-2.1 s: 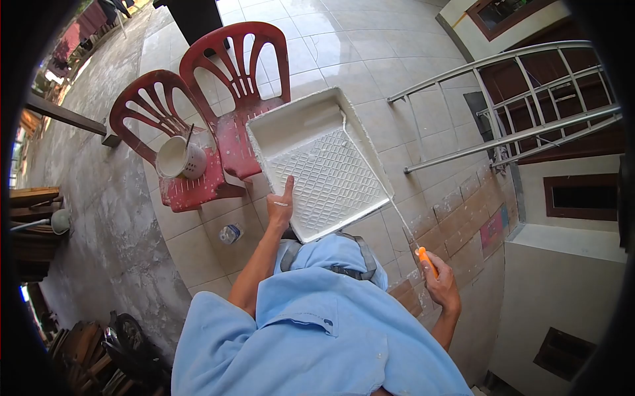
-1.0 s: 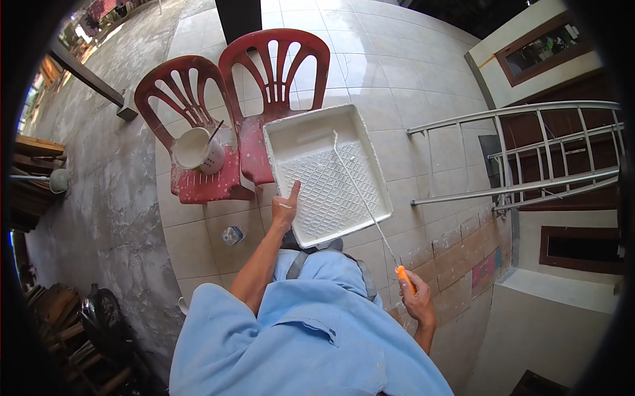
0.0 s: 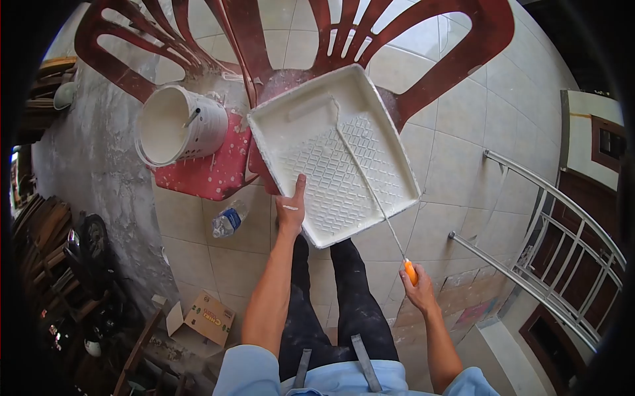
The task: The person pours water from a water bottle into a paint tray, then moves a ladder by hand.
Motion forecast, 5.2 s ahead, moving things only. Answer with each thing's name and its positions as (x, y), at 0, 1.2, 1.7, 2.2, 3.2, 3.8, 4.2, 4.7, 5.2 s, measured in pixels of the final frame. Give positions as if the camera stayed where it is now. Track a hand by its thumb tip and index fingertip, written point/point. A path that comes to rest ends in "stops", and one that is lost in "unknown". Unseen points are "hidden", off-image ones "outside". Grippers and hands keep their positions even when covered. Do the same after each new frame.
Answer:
white paint tray: (333, 155) (329, 143) stops
paint roller with orange handle: (369, 186) (383, 156) (399, 153) (367, 164) stops
clear water bottle with blue label: (229, 220) (229, 220) (225, 220) (228, 240) (345, 211) (337, 193) (334, 188) (332, 187) (300, 237)
left hand: (303, 175)/(299, 182) (259, 242)/(249, 251) (234, 221)/(216, 229) (239, 249)/(216, 243) (347, 248)/(327, 180) (333, 190)/(325, 163) (328, 178)/(322, 158) (323, 177)/(319, 159) (303, 274)/(281, 205)
right hand: (402, 273)/(409, 269) (405, 236)/(410, 242) (403, 229)/(409, 229) (339, 251)/(350, 224) (344, 252)/(354, 186) (332, 212)/(349, 167) (327, 202)/(345, 160) (326, 201)/(343, 159) (325, 271)/(309, 204)

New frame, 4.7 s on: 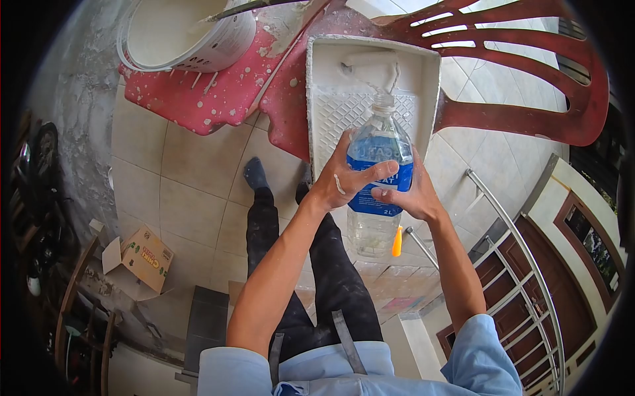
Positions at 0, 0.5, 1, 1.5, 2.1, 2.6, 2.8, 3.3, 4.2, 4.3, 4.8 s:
white paint tray: (365, 101) (365, 101) (365, 101) (365, 101) (365, 101) (365, 120) (363, 115) (386, 204) (419, 335) (415, 347) (403, 358)
paint roller with orange handle: (393, 87) (393, 87) (393, 87) (393, 87) (393, 87) (409, 166) (451, 212) (492, 366) outside outside outside
clear water bottle with blue label: (379, 175) (344, 236) (212, 260) (184, 165) (193, 159) (199, 161) (199, 161) (199, 161) hidden hidden hidden
left hand: (397, 171)/(370, 134) (341, 282)/(335, 188) (233, 280)/(201, 242) (202, 168)/(176, 162) (204, 166)/(180, 166) (316, 159)/(306, 150) (342, 127)/(322, 127) (363, 225)/(335, 210) (437, 355)/(427, 338) (433, 367)/(426, 350) (424, 367)/(422, 354)
right hand: (376, 194)/(392, 144) (355, 275)/(356, 191) (242, 269)/(213, 229) (280, 263)/(280, 233) (374, 249)/(379, 241) (387, 233)/(389, 231) (394, 265)/(391, 258) (404, 369)/(407, 353) outside stops

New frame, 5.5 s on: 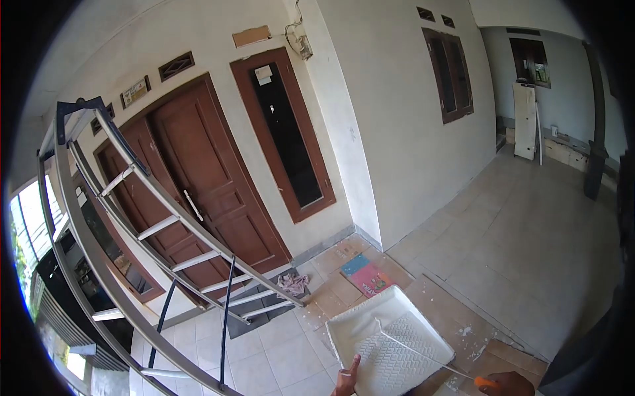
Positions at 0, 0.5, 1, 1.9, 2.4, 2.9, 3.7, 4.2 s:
white paint tray: (388, 346) (388, 308) (385, 289) (368, 267) (362, 263) stops
paint roller with orange handle: (423, 355) (425, 302) (412, 285) (388, 262) (382, 260) (376, 262) (372, 262) (366, 257)
left hand: (365, 370)/(351, 360) (364, 315)/(367, 329) (360, 294)/(367, 313) (340, 268)/(346, 289) (335, 261)/(339, 279) (333, 264)/(337, 280) (331, 266)/(332, 281) (333, 273)/(330, 286)
right hand: (483, 389)/(483, 381) (484, 311)/(480, 311) (468, 296)/(469, 294) (434, 268)/(437, 266) (421, 266)/(426, 264) (412, 271)/(417, 269) (410, 275)/(415, 273) (406, 268)/(410, 268)

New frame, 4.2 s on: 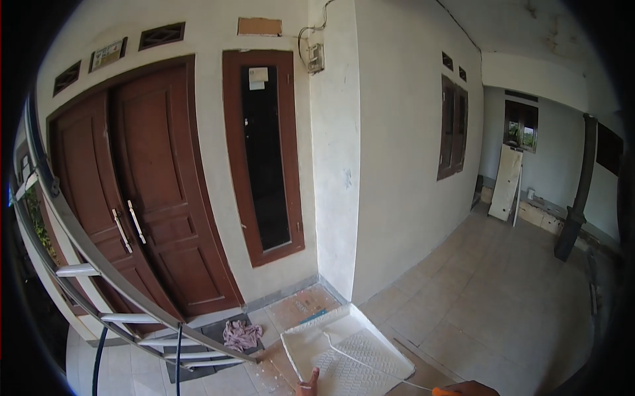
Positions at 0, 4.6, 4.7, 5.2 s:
white paint tray: (347, 357) (291, 317) (287, 318) (278, 316)
paint roller with orange handle: (375, 369) (300, 315) (301, 320) (296, 321)
left hand: (317, 370)/(308, 379) (263, 326)/(262, 335) (261, 325)/(261, 334) (251, 321)/(256, 333)
right hand: outside/(440, 391) (362, 336)/(368, 345) (361, 341)/(365, 348) (353, 349)/(356, 345)

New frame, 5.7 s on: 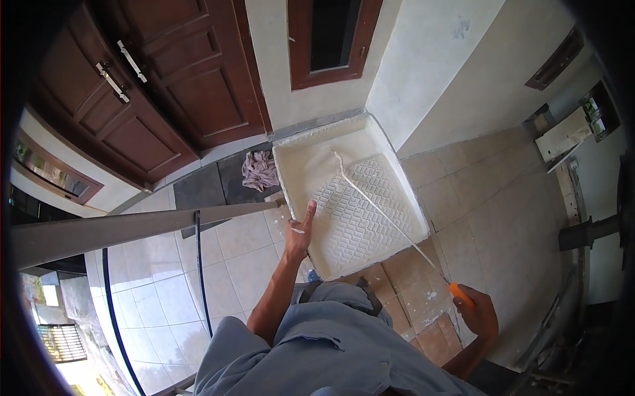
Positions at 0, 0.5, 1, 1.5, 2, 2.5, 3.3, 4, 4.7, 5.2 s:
white paint tray: (349, 196) (350, 196) (351, 195) (350, 196) (350, 181) (356, 170) (372, 201) (370, 194) stops
paint roller with orange handle: (387, 220) (386, 216) (396, 213) (387, 222) (385, 237) stops
aluminium stepladder: (109, 234) (109, 234) (109, 234) (109, 234) (109, 234) (109, 234) (109, 234) (109, 234) (83, 333) (64, 324)
left hand: (314, 203)/(312, 216) (317, 201)/(314, 215) (316, 199)/(313, 213) (316, 199)/(317, 210) (326, 182)/(323, 190) (336, 182)/(332, 191) (363, 199)/(357, 206) (312, 219)/(311, 227) outside outside
right hand: (454, 298)/(454, 287) (447, 302)/(449, 289) (450, 303)/(452, 293) (425, 304)/(427, 299) (418, 219)/(421, 218) (389, 175)/(388, 180) (394, 211)/(394, 217) (384, 201)/(389, 202) (179, 181)/(183, 189) (109, 241)/(118, 244)

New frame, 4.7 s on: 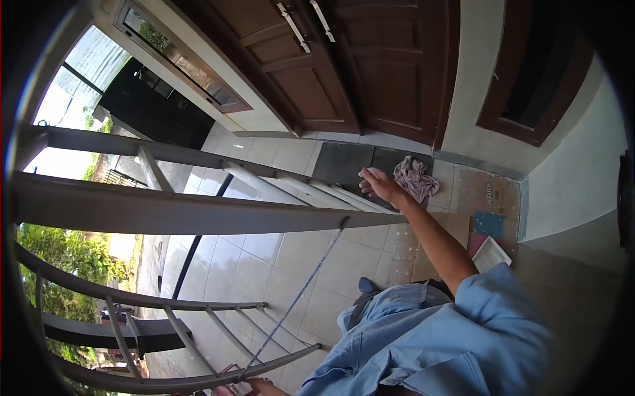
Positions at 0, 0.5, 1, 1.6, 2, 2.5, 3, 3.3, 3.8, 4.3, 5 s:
aluminium stepladder: (169, 238) (162, 218) (165, 205) (222, 214) (252, 152) (268, 123) (271, 128) (274, 130) (277, 126) (273, 124) (279, 125)
left hand: (273, 363)/(282, 364) (222, 346)/(230, 348) (193, 337)/(198, 342) (173, 282)/(173, 287) (183, 191)/(181, 195) (202, 145)/(201, 147) (202, 148)/(200, 150) (204, 151)/(203, 153) stops
right hand: (363, 171)/(360, 177) (264, 188)/(268, 191) (264, 189)/(272, 185) (315, 165)/(330, 161) (356, 130)/(368, 133) (356, 120)/(370, 127) (364, 124)/(378, 132) (368, 123)/(382, 129) (369, 124)/(382, 128) (371, 126)/(384, 130) (367, 125)/(380, 133)

